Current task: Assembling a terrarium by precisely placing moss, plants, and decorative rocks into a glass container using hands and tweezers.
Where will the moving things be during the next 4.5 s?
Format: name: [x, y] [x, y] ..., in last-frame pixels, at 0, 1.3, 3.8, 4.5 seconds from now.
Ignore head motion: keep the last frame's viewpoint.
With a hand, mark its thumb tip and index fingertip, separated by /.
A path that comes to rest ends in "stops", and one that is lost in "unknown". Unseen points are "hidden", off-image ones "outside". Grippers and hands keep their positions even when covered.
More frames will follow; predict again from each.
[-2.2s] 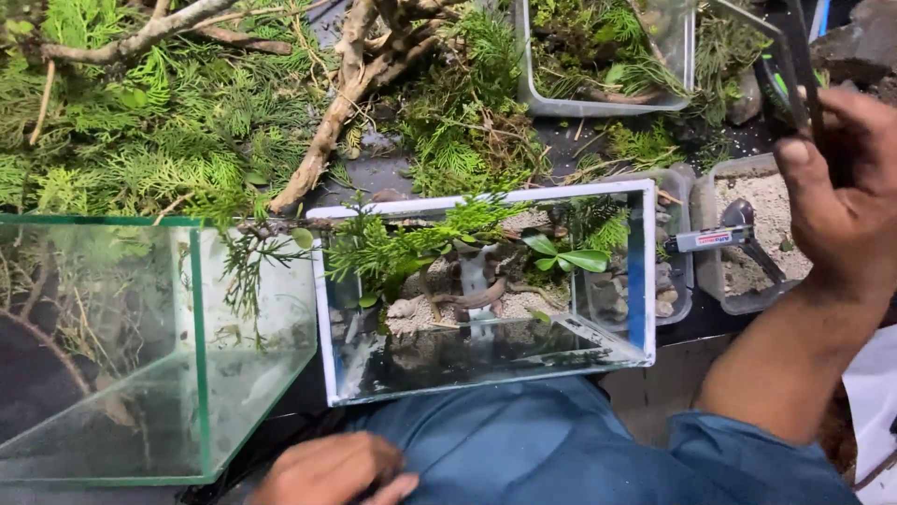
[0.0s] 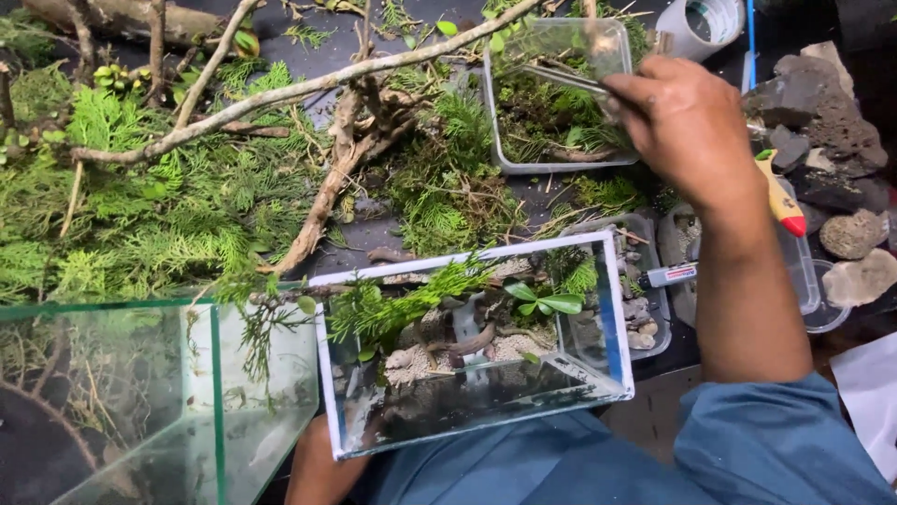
long metal tweezers: [575, 80] [705, 105] hidden hidden
right hand: [611, 114]/[606, 79] [743, 162]/[747, 133] [479, 7]/outside [468, 49]/[464, 34]

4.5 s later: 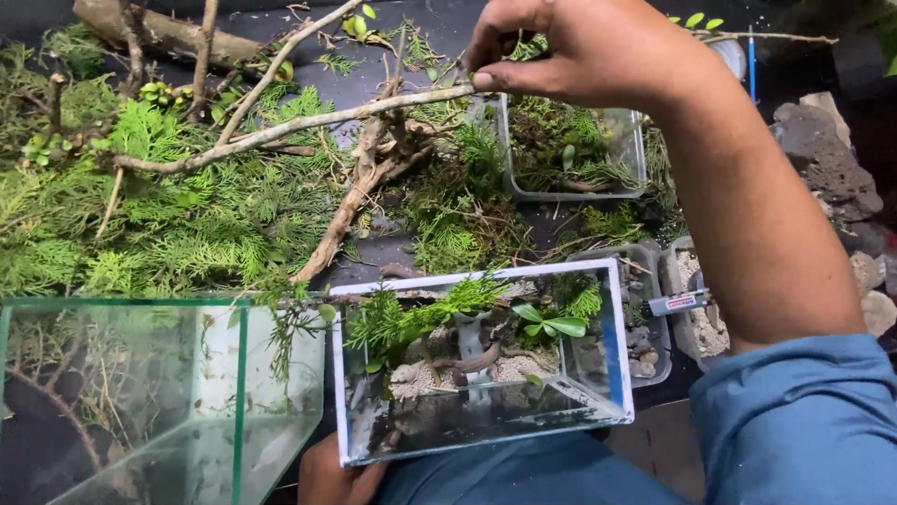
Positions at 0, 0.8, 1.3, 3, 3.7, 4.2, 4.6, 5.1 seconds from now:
short translucent glue stick: hidden hidden hidden hidden hidden [654, 332] outside outside
small green sprig: hidden [483, 67] [625, 86] [592, 431] [617, 361] [633, 315] stops
left hand: [391, 448]/[377, 440] [393, 449]/[372, 447] [391, 452]/[375, 448] [410, 461]/[406, 443] [411, 463]/[409, 446] outside/[442, 498] outside outside
right hand: [482, 82]/[479, 69] [491, 37]/[494, 49] [653, 83]/[656, 79] [607, 447]/[593, 434] [637, 331]/[628, 300] [665, 350]/[680, 331] outside outside

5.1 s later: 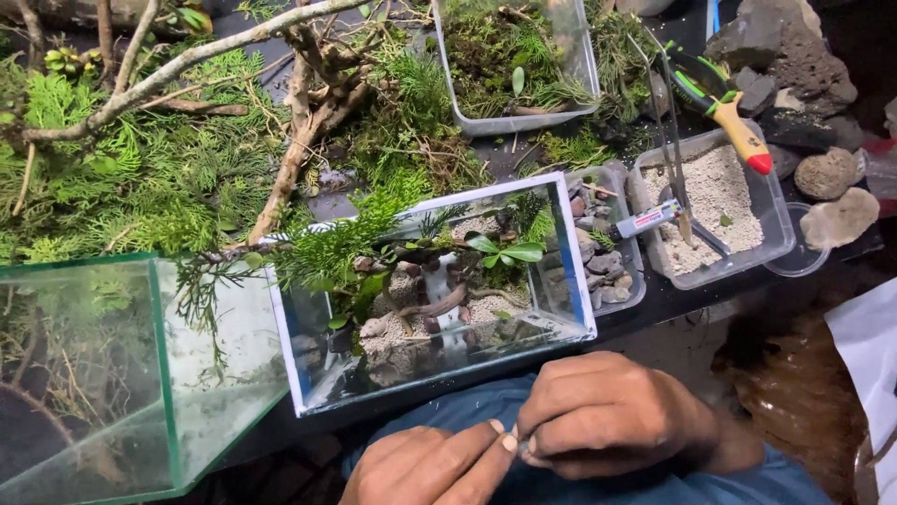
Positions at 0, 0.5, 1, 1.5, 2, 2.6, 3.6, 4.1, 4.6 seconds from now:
lighter with white label: [648, 219] [627, 228] [633, 222] [683, 193] [679, 189] [677, 190] [613, 112] [418, 20] [423, 19]
short translucent glue stick: [521, 443] [441, 471] [323, 479] [193, 488] [239, 461] [238, 402] [218, 288] [308, 34] [286, 49]
left hand: [497, 465]/[512, 437] [435, 474]/[432, 443] [299, 488]/[306, 447] outside/[176, 457] [241, 467]/[221, 456] [243, 411]/[219, 409] [214, 309]/[182, 293] [292, 44]/[286, 24] [288, 67]/[258, 42]
right hand: [545, 470]/[534, 448] [629, 251]/[627, 229] [652, 244]/[634, 205] [692, 209]/[695, 174] [673, 217]/[688, 179] [672, 220]/[685, 178] [596, 163]/[595, 111] outside/[390, 64] [374, 67]/[371, 64]

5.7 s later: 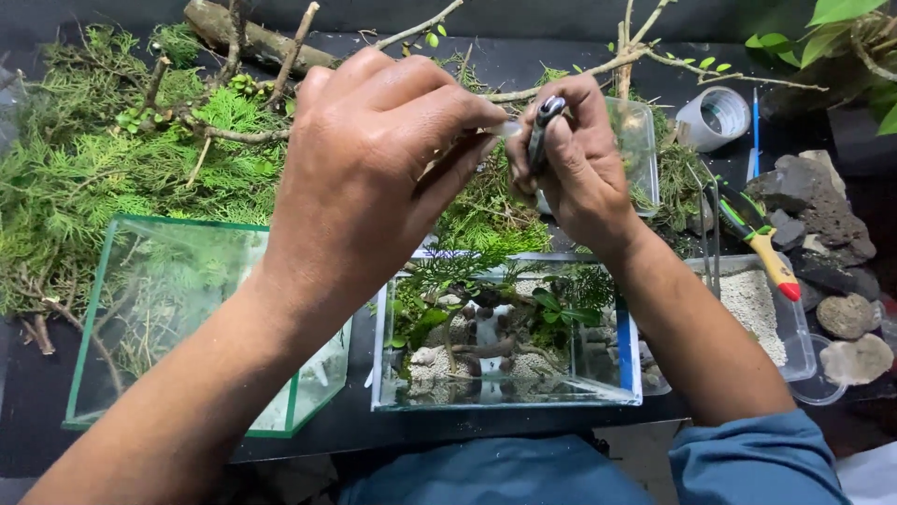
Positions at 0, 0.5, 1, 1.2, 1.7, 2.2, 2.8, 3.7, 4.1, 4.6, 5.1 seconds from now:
lighter with white label: [544, 123] [540, 151] [529, 160] [525, 161] [521, 166] stops
short translucent glue stick: [506, 126] [522, 142] [518, 147] [516, 149] stops
left hand: [498, 135]/[486, 120] [519, 148]/[491, 141] [516, 154]/[487, 145] [513, 156]/[479, 150] [509, 162]/[481, 153] [511, 161]/[481, 152] [518, 154]/[492, 148] stops
right hand: [555, 126]/[537, 119] [551, 130]/[533, 169] [540, 143]/[514, 172] [536, 146]/[508, 175] [532, 146]/[502, 182] [531, 139]/[505, 181] [532, 137]/[495, 173] [529, 141]/[498, 180] stops

